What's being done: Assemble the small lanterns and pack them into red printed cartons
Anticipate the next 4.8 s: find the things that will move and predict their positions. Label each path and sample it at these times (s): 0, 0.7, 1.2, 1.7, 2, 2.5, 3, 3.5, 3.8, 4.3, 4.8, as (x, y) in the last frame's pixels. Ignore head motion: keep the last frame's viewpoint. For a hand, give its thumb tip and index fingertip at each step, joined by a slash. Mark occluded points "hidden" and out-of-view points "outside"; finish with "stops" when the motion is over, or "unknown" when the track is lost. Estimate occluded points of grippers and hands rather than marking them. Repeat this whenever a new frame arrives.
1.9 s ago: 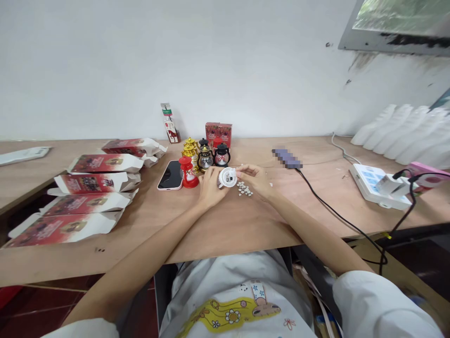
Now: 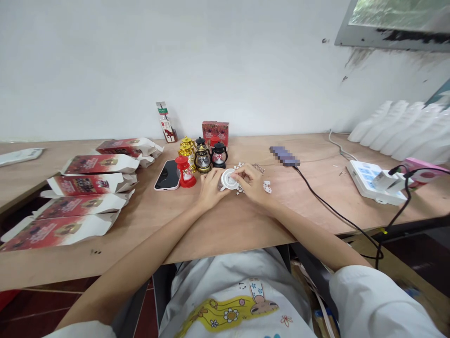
small white lantern: (228, 179) (228, 182) (228, 183) (224, 177) (222, 179) (223, 181) (221, 173) (220, 168) (222, 174) (224, 175) (211, 162)
left hand: (230, 187)/(229, 174) (230, 185)/(230, 174) (228, 183)/(231, 173) (226, 181)/(220, 163) (225, 181)/(225, 171) (224, 180)/(225, 170) (222, 177)/(219, 164) (218, 176)/(212, 161) (222, 182)/(218, 167) (222, 183)/(219, 168) (215, 171)/(205, 159)
right hand: (232, 174)/(233, 179) (227, 180)/(231, 175) (228, 178)/(234, 177) (232, 180)/(226, 168) (234, 183)/(228, 175) (232, 184)/(227, 177) (239, 177)/(229, 165) (242, 168)/(241, 167) (237, 167)/(239, 166) (237, 167)/(239, 167) (236, 165)/(232, 162)

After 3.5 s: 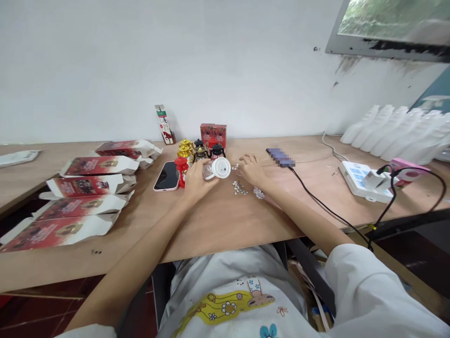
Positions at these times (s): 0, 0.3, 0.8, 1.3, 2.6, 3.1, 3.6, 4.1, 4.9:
small white lantern: (218, 169) (220, 174) (222, 175) (209, 163) (211, 165) (212, 167) (214, 169) stops
left hand: (216, 177)/(211, 162) (220, 183)/(216, 168) (220, 184)/(217, 169) (213, 171)/(204, 160) (214, 173)/(205, 161) stops
right hand: (240, 169)/(238, 168) (235, 169)/(236, 167) (235, 168)/(237, 168) (233, 167)/(230, 164) (229, 175)/(224, 175) (225, 175)/(225, 171) (229, 165)/(225, 164) (224, 174)/(223, 178) (226, 174)/(221, 176)

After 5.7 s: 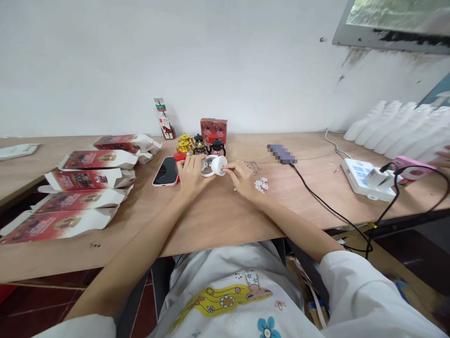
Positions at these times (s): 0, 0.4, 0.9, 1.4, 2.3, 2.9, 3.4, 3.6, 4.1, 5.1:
right hand: (225, 169)/(223, 172) (227, 168)/(225, 172) (227, 168)/(224, 171) (225, 169)/(223, 172) (225, 169)/(223, 173) (224, 170)/(223, 174) (229, 163)/(226, 165) (250, 151)/(248, 154) (243, 173)/(246, 174) (262, 150)/(260, 150)

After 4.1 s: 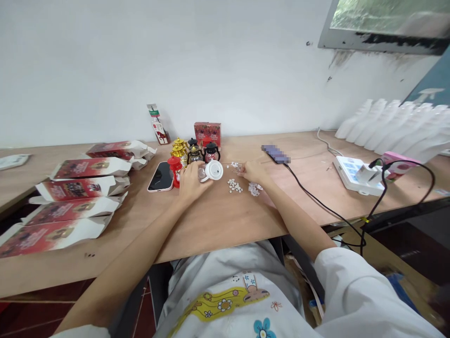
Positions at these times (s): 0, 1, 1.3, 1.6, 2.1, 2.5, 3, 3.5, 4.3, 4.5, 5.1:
small white lantern: (211, 171) (213, 173) (209, 169) (193, 163) (195, 165) (195, 166) (197, 165) stops
left hand: (210, 179)/(205, 165) (212, 180)/(207, 166) (213, 176)/(206, 164) (204, 163)/(198, 159) (202, 162)/(199, 159) (200, 159)/(199, 160) (200, 159)/(203, 161) (199, 159)/(204, 161) (197, 158)/(204, 160) stops
right hand: (239, 175)/(241, 175) (256, 151)/(254, 152) unknown

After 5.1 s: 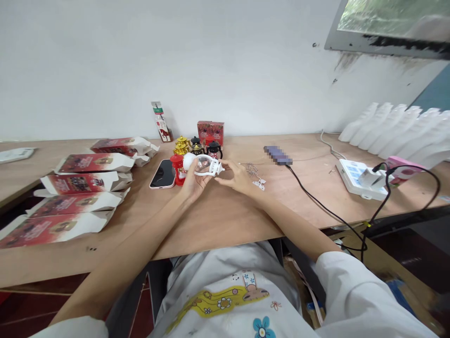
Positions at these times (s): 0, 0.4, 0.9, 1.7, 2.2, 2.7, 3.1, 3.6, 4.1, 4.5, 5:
small white lantern: (202, 165) (206, 164) (218, 168) (214, 166) (214, 161) stops
red printed carton: (94, 162) (94, 162) (94, 162) (94, 162) (94, 162) (105, 160) (98, 154) (173, 161) (185, 168) (195, 176) (187, 186)
left hand: (196, 158)/(206, 158) (213, 165)/(208, 159) (220, 181)/(213, 173) (214, 187)/(211, 174) (140, 162)/(134, 152) (120, 169)/(110, 153) (109, 163)/(94, 142) (178, 168)/(179, 173) (198, 185)/(194, 181) (208, 188)/(215, 174) (207, 189)/(211, 177)
right hand: (216, 178)/(217, 162) (220, 177)/(219, 163) (225, 171)/(216, 165) (216, 184)/(214, 186) (216, 190)/(218, 195) (215, 193)/(217, 196) (215, 191)/(215, 195) (216, 183)/(208, 174) (212, 181)/(209, 176) (225, 177)/(215, 171) (213, 183)/(217, 168)

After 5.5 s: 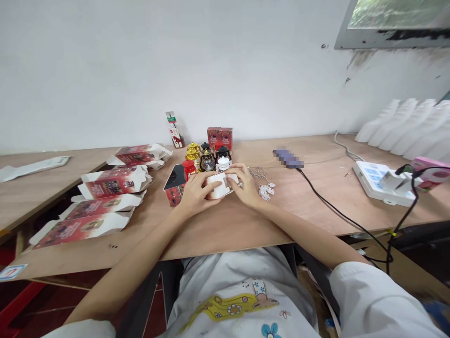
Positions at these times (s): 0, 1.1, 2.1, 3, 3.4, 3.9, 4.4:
right hand: (229, 178)/(224, 176) (227, 184)/(229, 180) (218, 187)/(221, 180) (219, 187)/(223, 179) (220, 186)/(223, 178) (219, 188)/(222, 178) (217, 192)/(221, 177)

